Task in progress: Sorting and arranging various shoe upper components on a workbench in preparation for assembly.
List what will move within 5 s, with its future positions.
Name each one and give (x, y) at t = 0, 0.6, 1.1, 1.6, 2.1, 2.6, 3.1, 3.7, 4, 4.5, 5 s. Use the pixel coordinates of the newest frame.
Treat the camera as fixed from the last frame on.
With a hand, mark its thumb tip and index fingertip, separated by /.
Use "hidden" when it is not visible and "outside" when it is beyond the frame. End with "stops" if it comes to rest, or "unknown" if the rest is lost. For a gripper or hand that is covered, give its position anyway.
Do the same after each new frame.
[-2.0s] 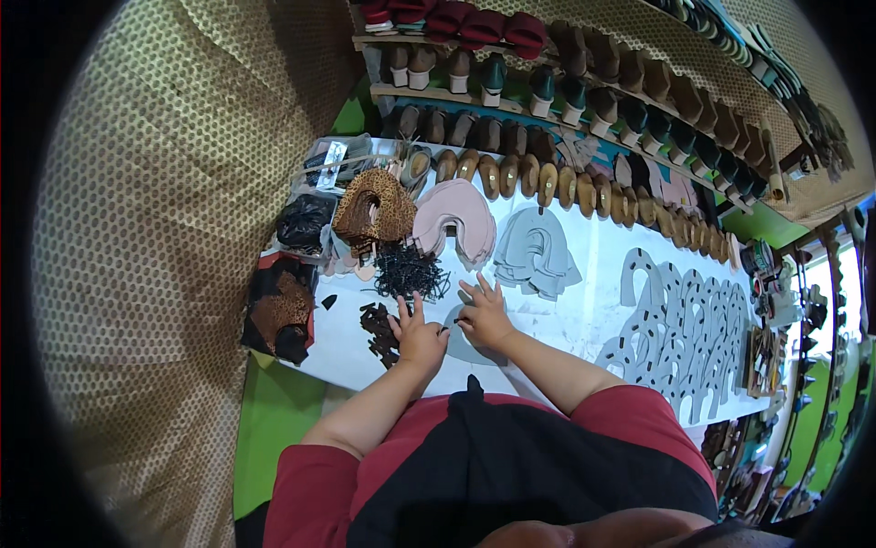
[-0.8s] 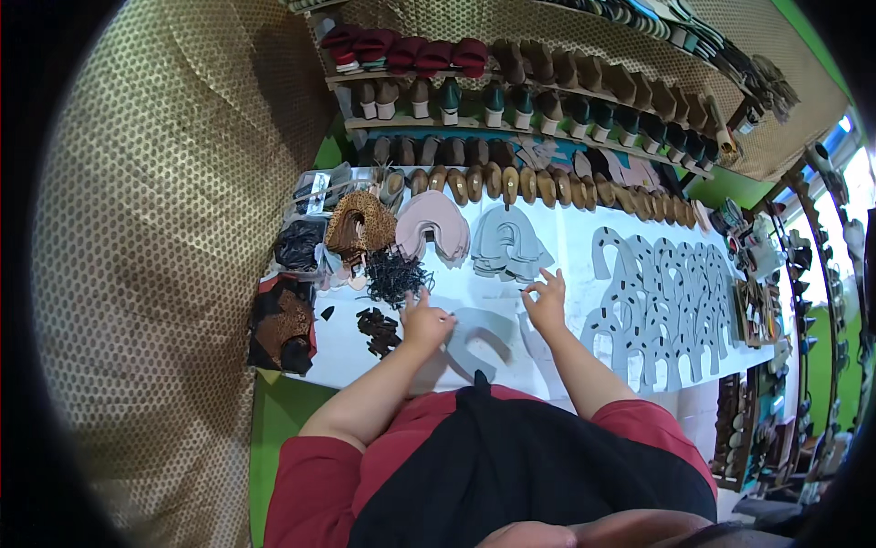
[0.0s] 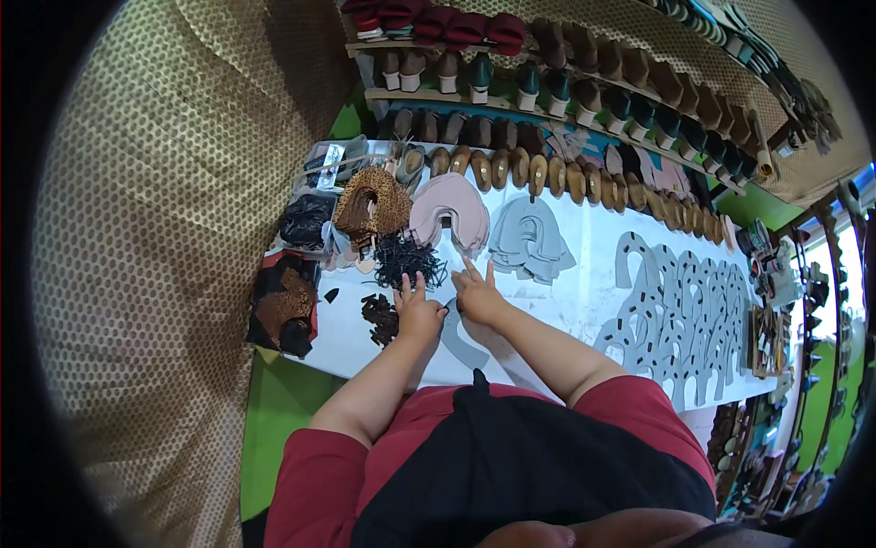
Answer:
left hand: (445, 312)/(441, 308) (450, 316)/(445, 313) (455, 312)/(455, 310) (459, 309)/(456, 308) (457, 311)/(453, 303) (454, 310)/(450, 301) (454, 307)/(452, 297) (446, 307)/(443, 304) (437, 299)/(440, 282) (463, 339)/(463, 306) (359, 305)/(360, 298)
right hand: (463, 306)/(460, 294) (476, 328)/(466, 314) (478, 328)/(470, 315) (480, 327)/(479, 320) (482, 323)/(474, 302) (480, 325)/(477, 316) (479, 326)/(476, 317) (478, 324)/(470, 315) (478, 320)/(474, 296) (477, 320)/(477, 291) (480, 317)/(481, 289)

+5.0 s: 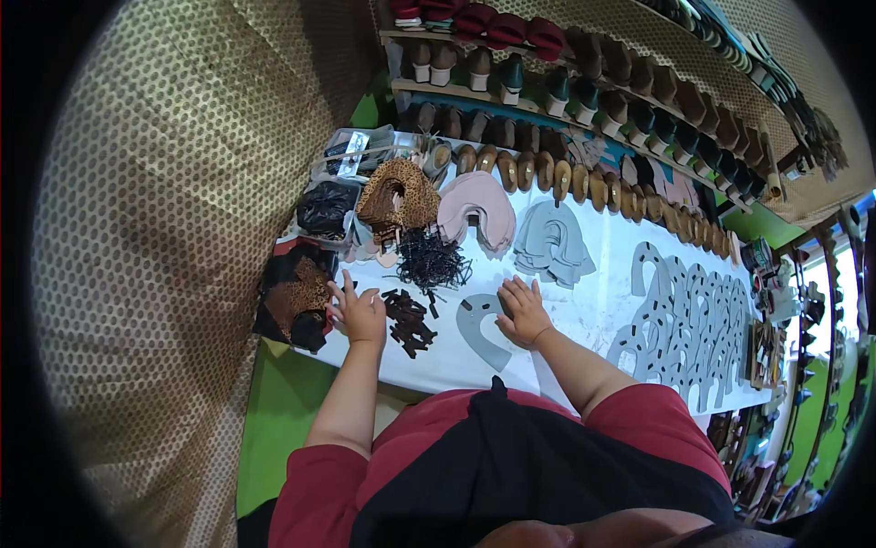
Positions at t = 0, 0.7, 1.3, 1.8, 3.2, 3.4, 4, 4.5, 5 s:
short black strip: hidden (388, 308) (456, 325) (474, 326) (472, 327) (472, 329) (472, 333) (471, 327) (467, 334)
left hand: (378, 299)/(379, 292) (395, 313)/(389, 313) (456, 332)/(451, 334) (446, 343)/(447, 331) (469, 358)/(472, 335) (468, 356)/(470, 334) (460, 324)/(455, 311) (468, 322)/(464, 319) (460, 327)/(464, 321)
right hand: (501, 318)/(503, 290) (502, 317)/(503, 290) (458, 320)/(454, 329) (475, 323)/(478, 320) (476, 335)/(477, 333) (477, 336)/(475, 331) (479, 345)/(472, 329) (479, 341)/(473, 325) (477, 345)/(477, 336)

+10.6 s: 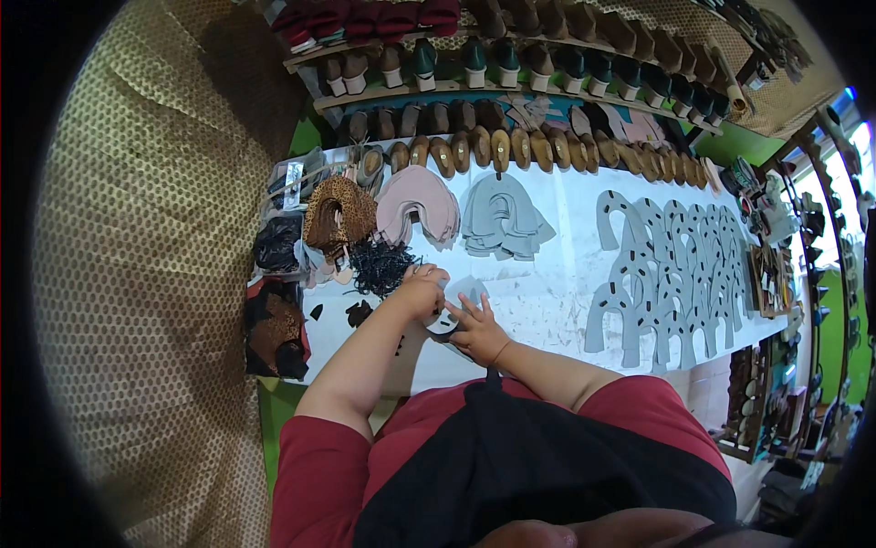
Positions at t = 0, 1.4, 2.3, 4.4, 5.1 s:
grey U-shaped shoe upper piece: (448, 308) (440, 301) (431, 307) (426, 302) (483, 320)
left hand: (432, 311)/(439, 307) (431, 301)/(419, 299) (418, 334)/(393, 296) unknown
right hand: (456, 346)/(456, 343) (478, 293)/(483, 289) (451, 331)/(443, 293) (423, 321)/(413, 297) (497, 319)/(493, 315)

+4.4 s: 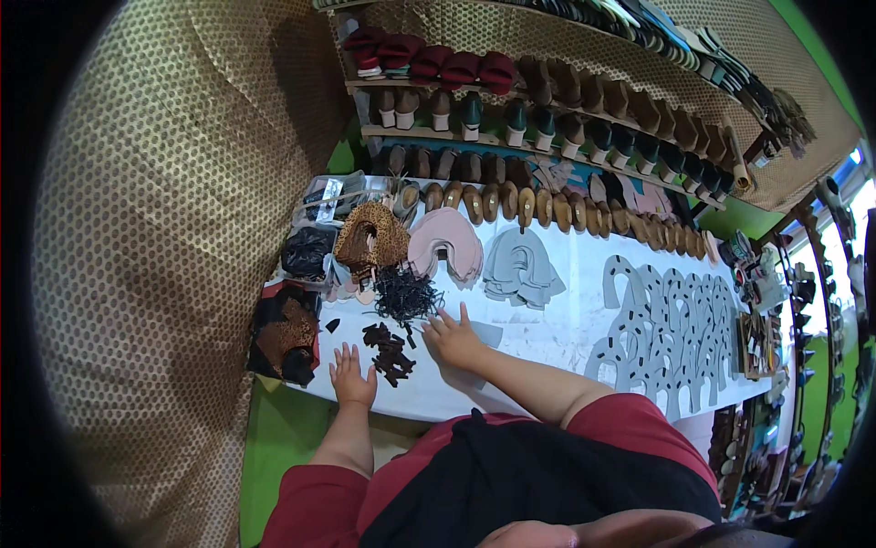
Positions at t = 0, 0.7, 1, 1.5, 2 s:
grey U-shaped shoe upper piece: (441, 336) (494, 357) (573, 358) (623, 342) (604, 303)
right hand: (435, 352)/(429, 328) (507, 358)/(504, 354) (586, 364)/(583, 353) (637, 346)/(632, 336) (611, 303)/(605, 299)

